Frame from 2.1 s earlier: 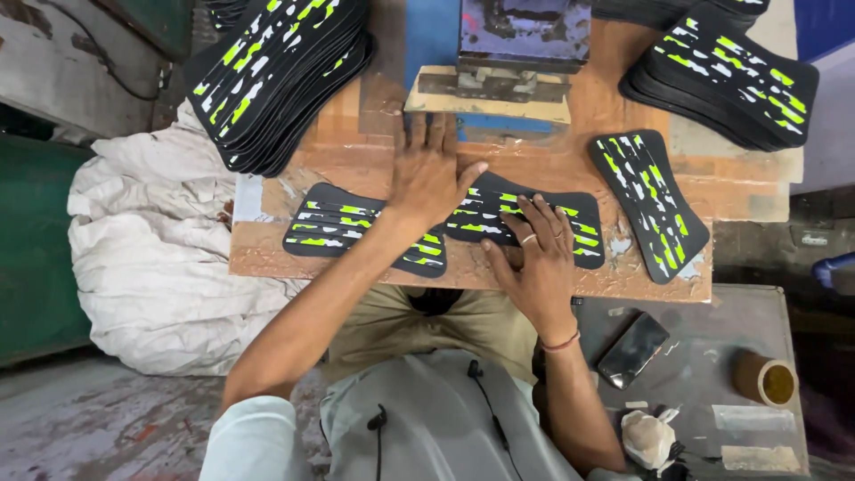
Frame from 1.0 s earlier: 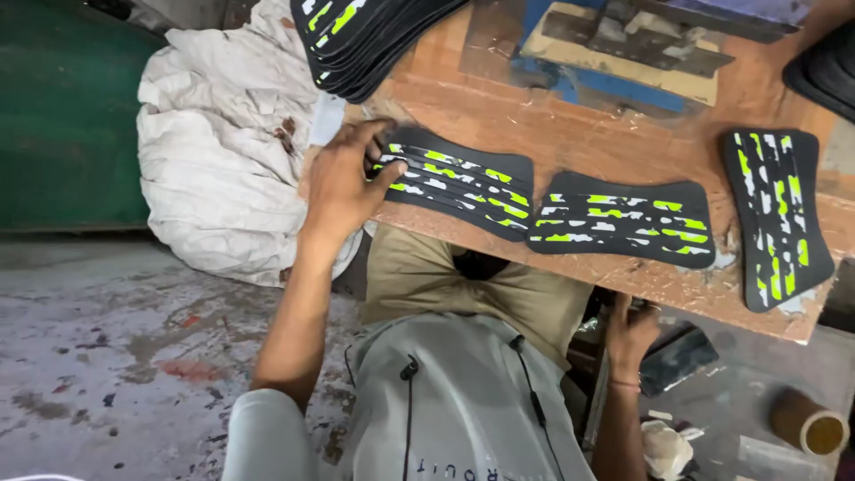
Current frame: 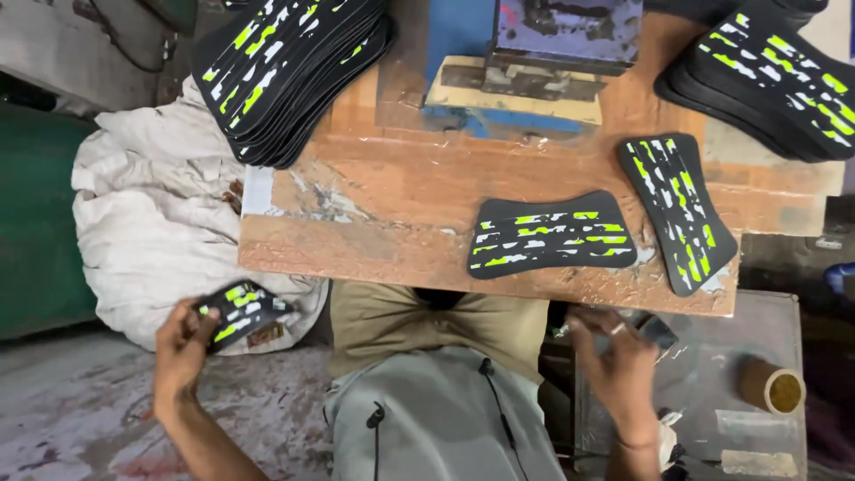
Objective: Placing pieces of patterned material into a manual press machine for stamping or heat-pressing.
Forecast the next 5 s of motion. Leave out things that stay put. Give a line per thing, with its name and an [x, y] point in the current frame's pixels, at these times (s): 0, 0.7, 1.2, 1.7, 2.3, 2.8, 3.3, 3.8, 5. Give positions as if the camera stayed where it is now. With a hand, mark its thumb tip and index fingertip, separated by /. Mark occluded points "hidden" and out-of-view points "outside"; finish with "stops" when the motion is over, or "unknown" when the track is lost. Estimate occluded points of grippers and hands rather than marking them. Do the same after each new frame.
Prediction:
black piece with green and white pattern: [552, 235] [517, 89] [523, 99] [523, 99] [523, 99] [523, 99] [523, 101] [389, 198] outside
black piece with green and white pattern: [676, 211] [676, 211] [676, 211] [695, 195] [565, 214] [554, 194] [553, 202] [512, 97] [529, 97]
black piece with green and white pattern: [782, 73] [782, 73] [782, 73] [782, 73] [782, 73] [782, 73] [782, 73] [782, 73] [832, 51]
left hand: [220, 313]/[217, 303] [332, 360]/[326, 348] [240, 215]/[247, 223] [390, 181]/[385, 181] [390, 174]/[385, 175] [403, 125]/[375, 83] [446, 113]/[448, 89] [346, 202]/[343, 204] [201, 20]/outside
right hand: [557, 326]/[567, 317] [434, 150]/[458, 88] [474, 250]/[488, 197] [641, 207]/[685, 176] [521, 243]/[540, 215] [515, 223]/[531, 193] [485, 265]/[514, 209] [447, 154]/[470, 91] [796, 96]/outside

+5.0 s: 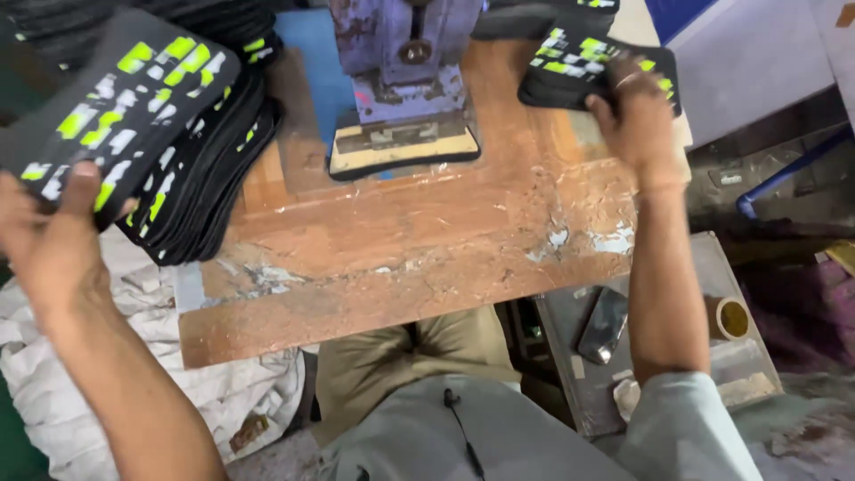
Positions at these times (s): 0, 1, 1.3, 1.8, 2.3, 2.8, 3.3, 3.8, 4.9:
black piece with green and white pattern: [118, 118] [157, 148] [157, 148] [157, 148] [157, 148] [157, 148] hidden hidden hidden
black piece with green and white pattern: [403, 158] [403, 158] [403, 158] [390, 175] [325, 281] [318, 286] [137, 130] [153, 145] [153, 145]
black piece with green and white pattern: [604, 67] [520, 195] [461, 235] [498, 205] [393, 160] [391, 165] [391, 165] [391, 165] [380, 184]
black piece with green and white pattern: hidden [576, 199] [576, 199] [576, 199] [576, 199] [576, 199] [576, 199] [448, 226] [454, 228]
left hand: [96, 176]/[53, 147] [308, 213]/[268, 176] [344, 185]/[329, 180] [332, 210]/[330, 178] [282, 296]/[281, 298] [277, 303]/[277, 305] [104, 176]/[86, 158] [296, 246]/[278, 220] [330, 227]/[326, 197]
right hand: [595, 103]/[628, 66] [535, 243]/[543, 230] [452, 261]/[464, 242] [447, 269]/[469, 213] [353, 226]/[354, 173] [405, 290]/[401, 247] [481, 232]/[489, 197] [424, 265]/[426, 245] [417, 299]/[432, 240]

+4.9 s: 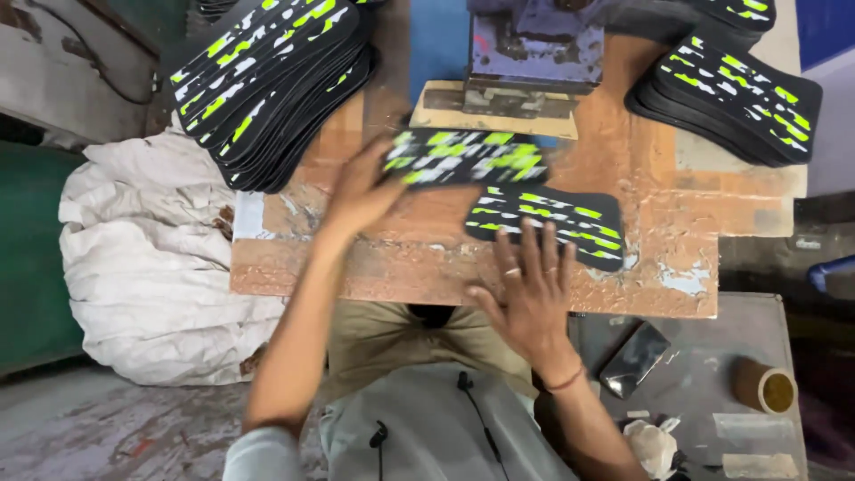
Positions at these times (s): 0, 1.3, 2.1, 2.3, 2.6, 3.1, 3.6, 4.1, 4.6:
black piece with green and white pattern: [468, 156] [359, 249] [258, 56] [258, 56] [258, 56] [258, 56] [258, 56] [258, 56] hidden
black piece with green and white pattern: [545, 224] [508, 141] [508, 141] [508, 141] [508, 141] [458, 169] [368, 252] [361, 240] [247, 15]
black piece with green and white pattern: [739, 91] [739, 91] [568, 225] [575, 213] [663, 235] [545, 235] [492, 142] [489, 130] [489, 130]
left hand: [399, 187]/[402, 156] [300, 253]/[294, 249] [383, 214]/[372, 182] [381, 201]/[371, 169] [407, 158]/[382, 110] [388, 196]/[390, 170] [335, 251]/[337, 246] [321, 226]/[317, 222] [240, 71]/outside
right hand: [473, 285]/[507, 229] [514, 265]/[524, 228] [539, 260]/[560, 213] [554, 244]/[587, 206] [636, 247]/[674, 237] [504, 282]/[520, 243] [441, 198]/[459, 139] [463, 257]/[469, 202] [497, 258]/[508, 221]

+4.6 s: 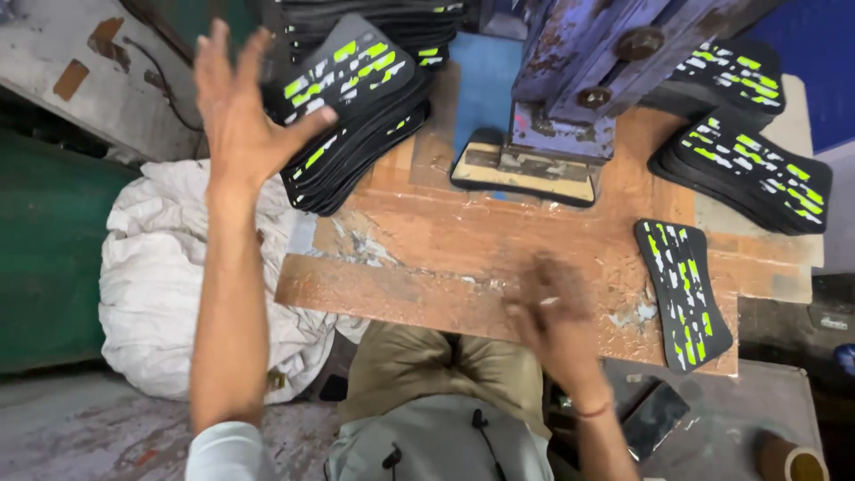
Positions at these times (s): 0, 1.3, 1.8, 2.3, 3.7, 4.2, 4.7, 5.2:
black piece with green and white pattern: [341, 80] [350, 110] [350, 110] [350, 110] hidden hidden hidden hidden
black piece with green and white pattern: [522, 184] [522, 184] [447, 248] [412, 271] [354, 115] stops
black piece with green and white pattern: [683, 294] [567, 271] [595, 263] [524, 180] [598, 191] [598, 191] [537, 193] [417, 265]
black piece with green and white pattern: [751, 167] [751, 167] [751, 167] [751, 167] [615, 288] [609, 270] [586, 281] [527, 187]
left hand: [317, 120]/[259, 36] [461, 196]/[443, 159] [387, 266]/[395, 236] [375, 274]/[373, 270] [422, 260]/[416, 233] [433, 210]/[421, 165] [466, 196]/[467, 173] [370, 267]/[369, 267]
right hand: [522, 304]/[534, 270] [509, 303]/[520, 277] [513, 315]/[550, 267] [458, 232]/[478, 186] [596, 325]/[600, 288] [545, 302]/[566, 271] [524, 321]/[547, 283] [478, 226]/[503, 179]

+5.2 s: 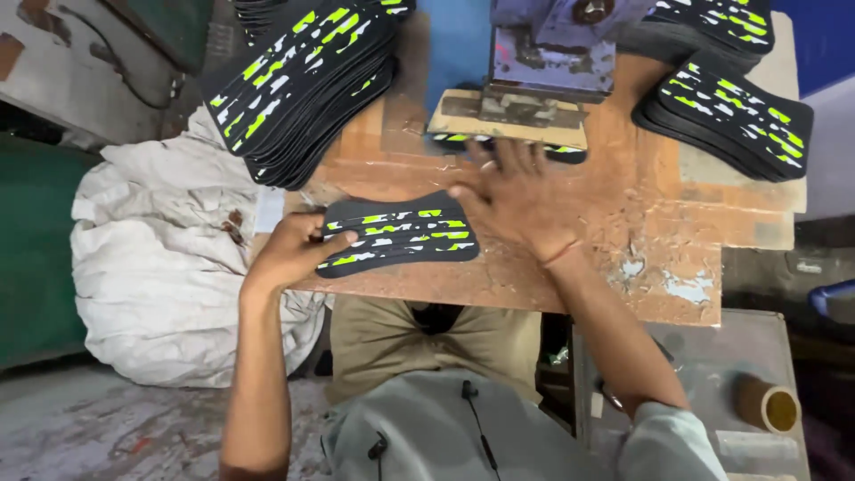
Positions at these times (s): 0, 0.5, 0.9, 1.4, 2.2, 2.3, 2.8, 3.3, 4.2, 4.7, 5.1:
black piece with green and white pattern: [397, 234] [394, 237] [356, 166] [298, 71] [298, 71] [298, 71] [298, 71] [298, 71] [298, 71] hidden hidden
black piece with green and white pattern: [508, 142] [512, 147] [512, 147] [512, 147] [512, 147] [512, 147] [500, 161] [393, 234] [356, 190] [300, 81] [300, 81]
black piece with green and white pattern: [733, 111] [733, 111] [733, 111] [722, 116] [547, 231] [542, 235] [540, 238] [500, 143] [548, 154] stops
black piece with green and white pattern: hidden hidden hidden hidden [730, 125] [730, 125] [730, 125] [730, 125] [730, 125] [575, 238] [546, 252]
left hand: [350, 240]/[350, 239] [347, 246]/[347, 239] [305, 197]/[294, 190] [424, 319]/[412, 234] [434, 176]/[411, 131] [435, 165]/[411, 125] [432, 177]/[435, 147] [354, 237]/[350, 238] [302, 216]/[296, 210] [261, 144]/[217, 113] [415, 227]/[407, 201]
right hand: [460, 189]/[484, 137] [461, 253]/[476, 202] [484, 278]/[497, 235] [692, 168]/[740, 134] [517, 262]/[528, 237] [514, 265]/[525, 241] [476, 298]/[508, 243] [435, 196]/[457, 143] [556, 258]/[573, 218] [588, 267]/[603, 240] [516, 284]/[534, 250]

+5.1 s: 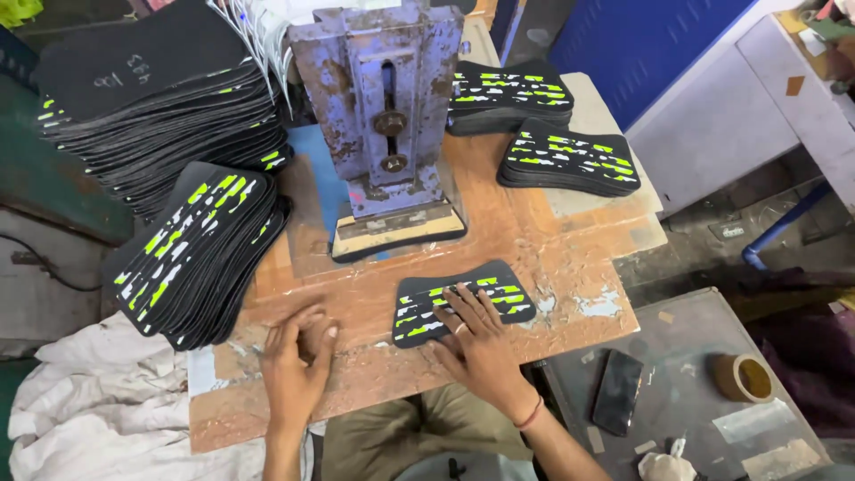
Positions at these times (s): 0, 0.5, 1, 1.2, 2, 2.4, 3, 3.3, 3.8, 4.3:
black piece with green and white pattern: [398, 238] [398, 238] [303, 349] [314, 357] [324, 361] [149, 232] [178, 230] stops
black piece with green and white pattern: [462, 303] [462, 306] [482, 255] [415, 228] [400, 235] [400, 235] [400, 235] [400, 235] [404, 223] [348, 324]
black piece with green and white pattern: [572, 155] [572, 155] [572, 155] [572, 155] [572, 155] [572, 158] [482, 286] [480, 279] [476, 287] [479, 286]
left hand: [327, 326]/[312, 305] [347, 253]/[334, 240] [270, 388]/[271, 359] [282, 376]/[279, 378] [283, 382]/[284, 376] [113, 291]/[88, 279] [316, 317]/[303, 296] [317, 303]/[297, 274] [346, 246]/[338, 225] [301, 362]/[299, 354]
right hand: [433, 344]/[437, 309] [430, 344]/[437, 308] [424, 326]/[439, 271] [366, 289]/[370, 240] [407, 353]/[409, 309] [560, 194]/[589, 159] [453, 324]/[458, 291] [451, 324]/[453, 294] [444, 326]/[446, 297] [441, 353]/[446, 300]

